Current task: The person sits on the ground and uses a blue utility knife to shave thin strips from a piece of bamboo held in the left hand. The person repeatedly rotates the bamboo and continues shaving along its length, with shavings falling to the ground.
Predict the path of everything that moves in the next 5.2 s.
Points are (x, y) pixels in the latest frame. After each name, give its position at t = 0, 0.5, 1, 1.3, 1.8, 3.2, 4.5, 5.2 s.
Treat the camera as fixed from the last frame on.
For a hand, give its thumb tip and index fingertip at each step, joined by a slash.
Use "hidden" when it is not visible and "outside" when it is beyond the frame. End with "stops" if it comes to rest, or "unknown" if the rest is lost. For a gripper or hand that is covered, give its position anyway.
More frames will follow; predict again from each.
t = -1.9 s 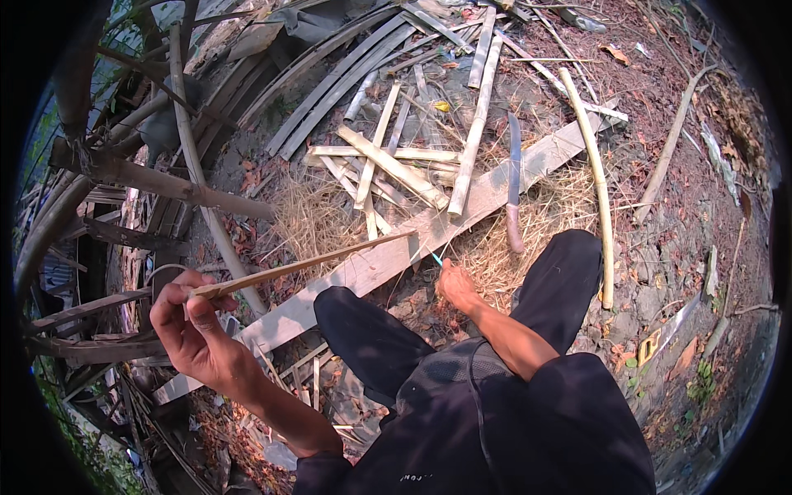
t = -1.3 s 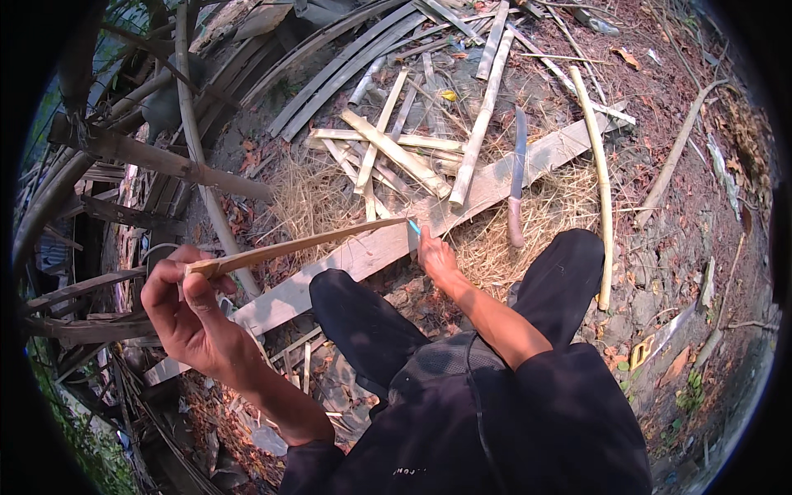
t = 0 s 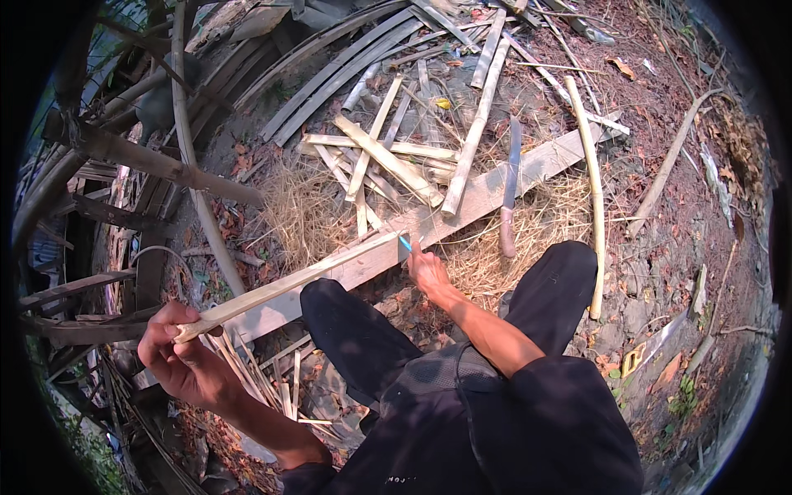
flat bamboo strip: (291, 281) (292, 300) (286, 285) (280, 273) (264, 273) (307, 229) (278, 230) (311, 240)
blue-handled utility knife: (405, 243) (408, 239) (410, 228) (402, 230) (383, 229) (266, 250) (364, 218) (360, 234)
left hand: (178, 347)/(167, 324) (188, 353)/(177, 333) (171, 323)/(166, 309) (168, 321)/(160, 305) (175, 325)/(165, 304) (218, 229)/(196, 212) (217, 217)/(194, 211) (207, 216)/(197, 209)
right hand: (410, 252)/(417, 245) (416, 248)/(420, 248) (413, 240)/(419, 237) (406, 242)/(413, 240) (386, 256)/(384, 244) (294, 319)/(307, 272) (377, 252)/(382, 247) (376, 269)/(386, 258)

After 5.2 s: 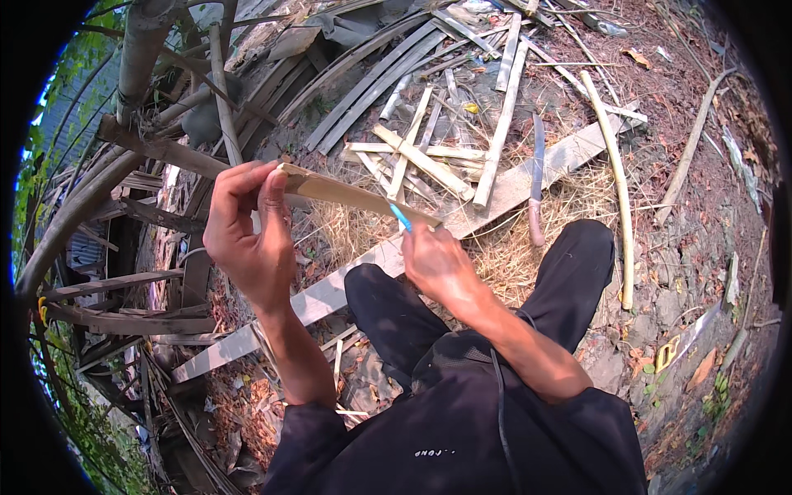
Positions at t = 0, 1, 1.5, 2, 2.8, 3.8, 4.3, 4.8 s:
flat bamboo strip: (355, 198) (358, 197) (360, 201) (352, 174) (380, 201) (365, 213) (369, 218) (345, 195)
blue-handled utility knife: (398, 214) (409, 216) (370, 213) (346, 203) (357, 226) (385, 236) (478, 262) (425, 247)
left hand: (277, 179)/(270, 173) (271, 181)/(265, 178) (282, 194)/(273, 187) (302, 189)/(291, 167) (323, 225)/(304, 211) (300, 217)/(279, 202) (279, 232)/(263, 219) (254, 181)/(239, 174)
right hand: (412, 244)/(421, 235) (412, 239)/(425, 234) (387, 244)/(399, 236) (363, 240)/(375, 235) (382, 257)/(394, 252) (404, 265)/(416, 257) (479, 271)/(485, 273) (442, 273)/(448, 259)

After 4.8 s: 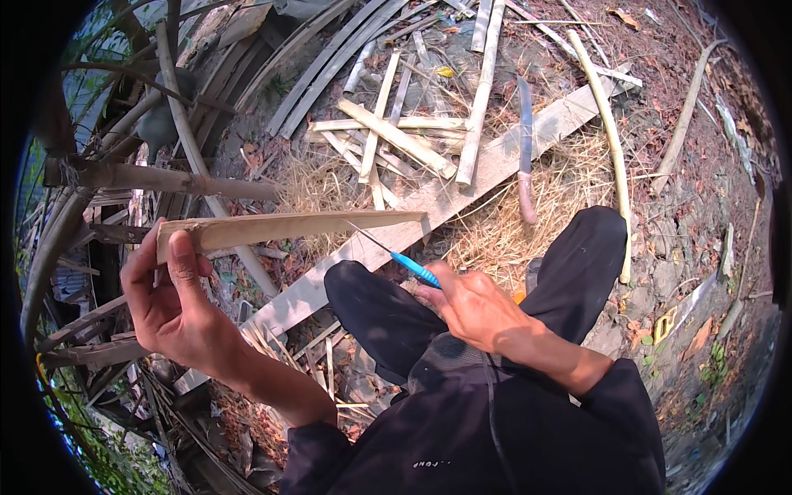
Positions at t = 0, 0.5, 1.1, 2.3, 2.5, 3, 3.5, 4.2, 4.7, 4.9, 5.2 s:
flat bamboo strip: (291, 225) (290, 224) (287, 224) (296, 241) (297, 241) (299, 246) (305, 251) (304, 254) (297, 256) (290, 260) (301, 264)
blue-handled utility knife: (402, 260) (390, 231) (408, 231) (394, 248) (382, 247) (380, 244) (453, 223) (430, 230) (444, 223) (419, 220) (377, 256)
left hand: (174, 238)/(158, 231) (179, 237)/(160, 224) (179, 231)/(158, 223) (174, 276)/(159, 266) (176, 282)/(159, 271) (171, 275)/(159, 268) (178, 288)/(167, 278) (173, 306)/(157, 294) (166, 303)/(160, 292) (171, 311)/(164, 299) (185, 325)/(165, 305)
right hand: (426, 290)/(431, 272) (408, 253)/(421, 250) (416, 247)/(428, 244) (397, 267)/(409, 260) (395, 262)/(407, 258) (395, 258)/(409, 255) (458, 237)/(465, 240) (433, 241)/(444, 244) (446, 232)/(457, 232) (420, 230)/(430, 232) (389, 275)/(397, 265)

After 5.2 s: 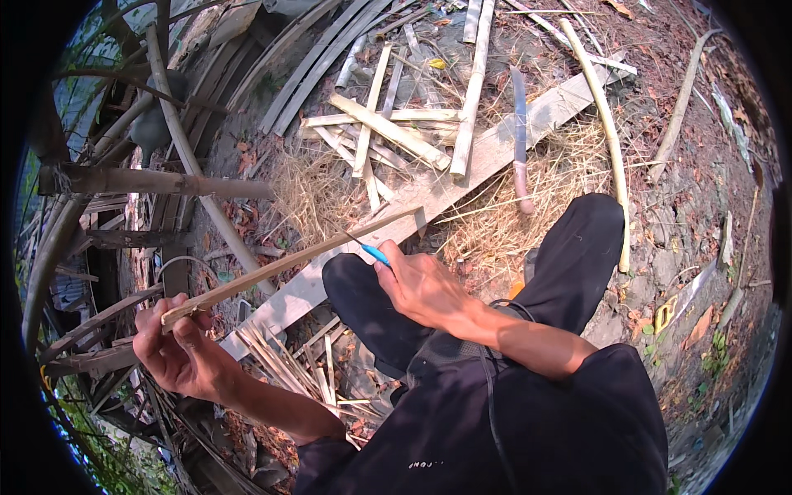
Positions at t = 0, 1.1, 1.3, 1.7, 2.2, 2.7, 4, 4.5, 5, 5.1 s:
flat bamboo strip: (291, 260) (276, 277) (282, 281) (281, 274) (302, 249) (297, 256) (303, 265) (313, 275) (311, 283) (300, 284)
blue-handled utility knife: (370, 250) (316, 318) (396, 263) (360, 273) (374, 238) (463, 224) (418, 225) (434, 217) (441, 221) (441, 217)
left hand: (176, 326)/(156, 307) (204, 325)/(175, 314) (210, 336)/(189, 323) (206, 328)/(187, 316) (184, 313)/(157, 293) (180, 331)/(156, 309) (179, 348)/(158, 331) (195, 375)/(172, 359) (207, 383)/(182, 367) (206, 373)/(178, 353)
right hand: (383, 269)/(391, 258) (356, 332)/(361, 313) (407, 283)/(420, 276) (384, 302)/(400, 293) (384, 268)/(393, 245) (466, 235)/(472, 235) (428, 233)/(435, 231) (440, 226)/(447, 224) stops

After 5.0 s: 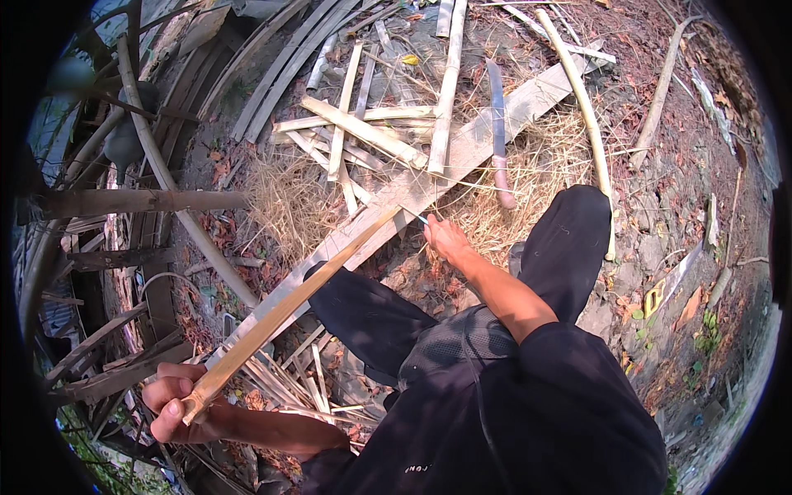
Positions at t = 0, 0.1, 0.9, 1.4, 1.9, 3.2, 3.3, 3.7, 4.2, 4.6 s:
flat bamboo strip: (291, 301) (279, 303) (289, 332) (303, 329) (304, 318) (267, 282) (263, 273) (266, 268) (273, 276) (283, 276)
blue-handled utility knife: (422, 219) (422, 215) (362, 278) (370, 286) (343, 303) (428, 219) (411, 214) (338, 253) (436, 229) (359, 241)
left hand: (196, 413)/(169, 399) (194, 404)/(163, 386) (230, 384)/(203, 387) (252, 391)/(235, 410) (245, 384)/(229, 393) (163, 348)/(152, 330) (153, 344)/(142, 323) (159, 342)/(139, 319) (160, 333)/(138, 312) (171, 324)/(146, 303)
right hand: (427, 229)/(434, 226) (428, 224)/(434, 222) (387, 306)/(402, 294) (395, 318)/(409, 305) (387, 321)/(398, 303) (433, 229)/(439, 229) (416, 228)/(425, 229) (349, 275)/(357, 264) (434, 240)/(438, 236) (372, 263)/(379, 250)

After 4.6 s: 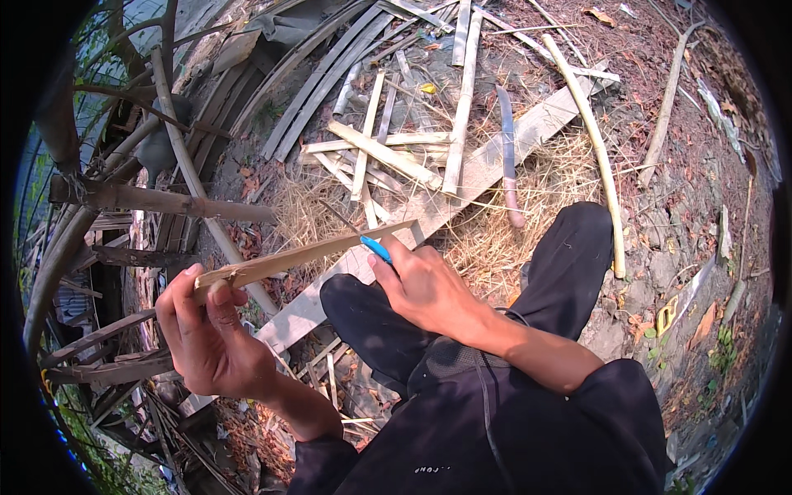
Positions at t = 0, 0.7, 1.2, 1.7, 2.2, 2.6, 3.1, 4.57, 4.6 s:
flat bamboo strip: (303, 255) (305, 254) (317, 268) (282, 279) (306, 275) (303, 264) (278, 259) (301, 286) (301, 287)
blue-handled utility knife: (371, 245) (410, 237) (423, 232) (397, 228) (351, 285) (393, 261) (391, 257) (359, 286) (380, 281)
left hand: (207, 283)/(188, 264) (197, 306)/(181, 283) (207, 310)/(193, 286) (195, 327)/(179, 304) (237, 325)/(217, 303) (226, 315)/(212, 294) (226, 290)/(201, 278) (256, 309)/(217, 308) (257, 313)/(219, 312)
right hand: (381, 263)/(388, 254) (417, 245)/(423, 248) (429, 236)/(432, 236) (402, 242)/(411, 244) (377, 297)/(388, 280) (404, 285)/(415, 278) (394, 278)/(406, 269) (375, 313)/(388, 301) (381, 309)/(395, 298)

